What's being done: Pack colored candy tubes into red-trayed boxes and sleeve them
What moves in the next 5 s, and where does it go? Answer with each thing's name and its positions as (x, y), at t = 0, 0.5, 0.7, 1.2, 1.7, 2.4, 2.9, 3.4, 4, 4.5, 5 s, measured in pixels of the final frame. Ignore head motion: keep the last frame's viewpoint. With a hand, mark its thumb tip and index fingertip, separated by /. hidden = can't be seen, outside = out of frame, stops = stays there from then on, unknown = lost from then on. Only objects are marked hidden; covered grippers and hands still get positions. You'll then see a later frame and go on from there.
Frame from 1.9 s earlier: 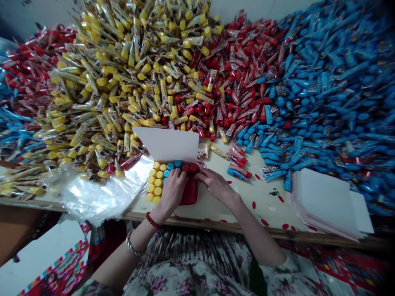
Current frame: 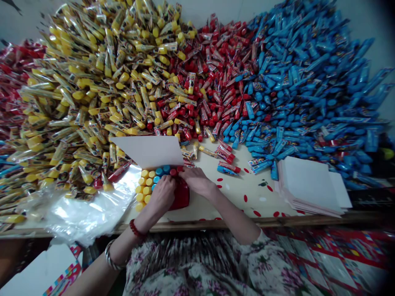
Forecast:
bunch of red candy tubes: (225, 152) (225, 152) (225, 152) (226, 150) (216, 183) (171, 180) (170, 180) (171, 180) (172, 181) (172, 180) hidden
bunch of red candy tubes: (231, 167) (231, 167) (231, 167) (235, 172) (234, 157) (233, 184) (188, 189) (190, 183) (188, 183) (182, 177) (181, 185)
left hand: (171, 185)/(175, 187) (173, 179)/(177, 176) (189, 166)/(191, 168) (234, 159)/(236, 160) (224, 182)/(222, 174) (173, 186)/(171, 186) (171, 184)/(170, 186) (169, 192)/(170, 191) (172, 192)/(175, 188) (171, 191)/(175, 184) unknown
right hand: (184, 174)/(180, 177) (185, 179)/(177, 176) (217, 170)/(214, 165) (236, 173)/(238, 172) (233, 149)/(237, 150) (223, 180)/(221, 175) (194, 190)/(186, 187) (195, 187)/(187, 189) (193, 188)/(190, 191) (188, 182)/(185, 187) (189, 185)/(182, 177)

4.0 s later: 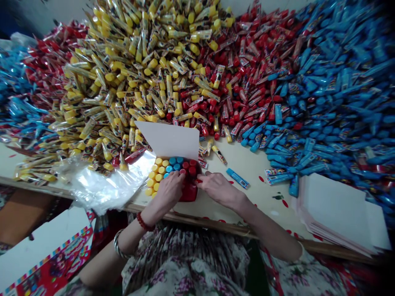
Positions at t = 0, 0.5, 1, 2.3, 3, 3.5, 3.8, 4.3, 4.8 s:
bunch of red candy tubes: (183, 173) (183, 172) hidden (182, 177) (181, 177) (181, 178) (180, 183) stops
bunch of red candy tubes: (199, 178) (193, 171) (192, 179) (191, 178) (188, 176) (189, 181) stops
red candy tube: hidden hidden hidden hidden hidden hidden (214, 181) (201, 190) (180, 205)
red candy tube: hidden hidden hidden hidden hidden hidden (216, 174) (220, 174) (217, 204)
right hand: (204, 184)/(200, 187) (199, 178)/(195, 182) (200, 181)/(194, 172) (200, 186)/(192, 189) (192, 190)/(185, 186) (200, 162)/(197, 156) (217, 184)/(216, 175) (212, 173)/(211, 166) (228, 205)/(230, 206)

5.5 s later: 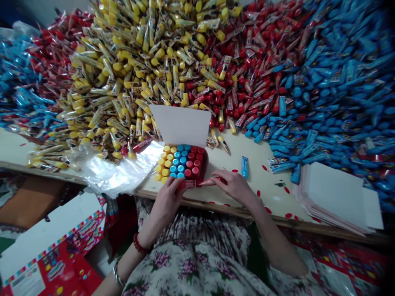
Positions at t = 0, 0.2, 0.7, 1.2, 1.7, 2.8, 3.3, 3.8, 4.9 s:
red candy tube: (211, 183) (212, 180) (214, 188) (213, 185) (201, 181) (198, 178) (196, 176) hidden (197, 176)
left hand: (184, 186)/(187, 180) (187, 183)/(188, 182) (188, 180)/(185, 182) (191, 185)/(189, 188) (190, 184)/(191, 185) (156, 151)/(162, 142) (185, 186)/(186, 167) (186, 198)/(189, 180) (164, 175)/(158, 170)
right hand: (213, 178)/(211, 177) (221, 171)/(219, 179) (220, 184)/(219, 183) (218, 186)/(220, 187) (201, 183)/(204, 182) (205, 161)/(206, 151) (213, 117)/(205, 125) (200, 158)/(201, 144) (200, 163)/(199, 154)

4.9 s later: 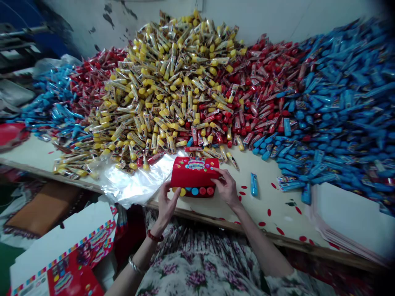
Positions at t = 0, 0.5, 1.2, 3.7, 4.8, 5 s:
red candy box with lid: (195, 176) (194, 177) (195, 176) (197, 188) (196, 198) (197, 197)
blue candy tube: (254, 184) (254, 184) (254, 184) (254, 184) (254, 184) (255, 176)
left hand: (179, 188)/(173, 182) (189, 195)/(188, 188) (189, 201)/(191, 189) (188, 194)/(180, 170) (203, 204)/(203, 184) (202, 203)/(202, 183)

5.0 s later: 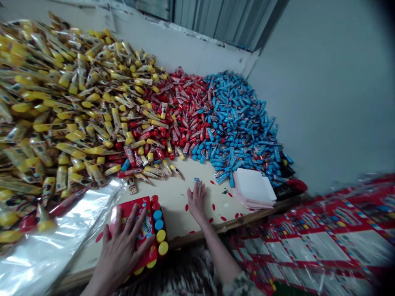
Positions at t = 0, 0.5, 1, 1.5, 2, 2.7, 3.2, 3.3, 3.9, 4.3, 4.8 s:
clear plastic sleeve: hidden hidden (49, 244) (34, 242) (52, 195) (65, 184) (72, 181) (76, 180) (109, 174) (117, 175) (114, 190)
blue candy tube: (197, 181) (190, 168) stops
left hand: (150, 235)/(146, 210) (152, 232)/(146, 207) (35, 261)/(28, 265) (45, 206)/(29, 222) outside/(5, 183) (69, 133)/(82, 131) (68, 146)/(53, 153) (62, 146)/(59, 146) (90, 154)/(91, 149) (59, 154)/(78, 151) (75, 228)/(75, 226)
right hand: (188, 189)/(195, 180) (194, 167)/(193, 164) (163, 180)/(163, 177) (52, 236)/(37, 188) (39, 148)/(52, 154) (103, 128)/(103, 134) (127, 149)/(136, 149) (129, 148)/(141, 147) (103, 146)/(109, 148) (144, 145)/(145, 146) (170, 193)/(178, 195)

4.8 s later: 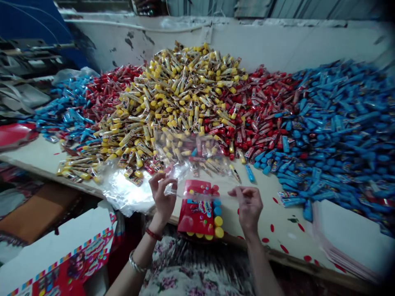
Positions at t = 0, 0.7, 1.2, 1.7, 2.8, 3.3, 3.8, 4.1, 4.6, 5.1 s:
red candy box with lid: (200, 210) (200, 210) (200, 210) (200, 210) (200, 210) (200, 226) (203, 216) (203, 215) (203, 220) (203, 218)
clear plastic sleeve: (196, 166) (204, 176) (203, 178) (203, 174) (201, 182) (201, 190) (203, 196) (203, 196) (205, 202) (205, 207)
left hand: (173, 182)/(173, 180) (183, 180)/(182, 180) (180, 181)/(181, 181) (184, 176)/(183, 178) (184, 189)/(187, 188) unknown
right hand: (237, 188)/(244, 193) (232, 178)/(234, 184) (229, 188)/(235, 190) (228, 181)/(234, 187) (218, 199)/(215, 197) (223, 200)/(221, 202) (223, 212)/(223, 209) (226, 193)/(228, 190) (237, 222)/(230, 214) (243, 267)/(234, 254)

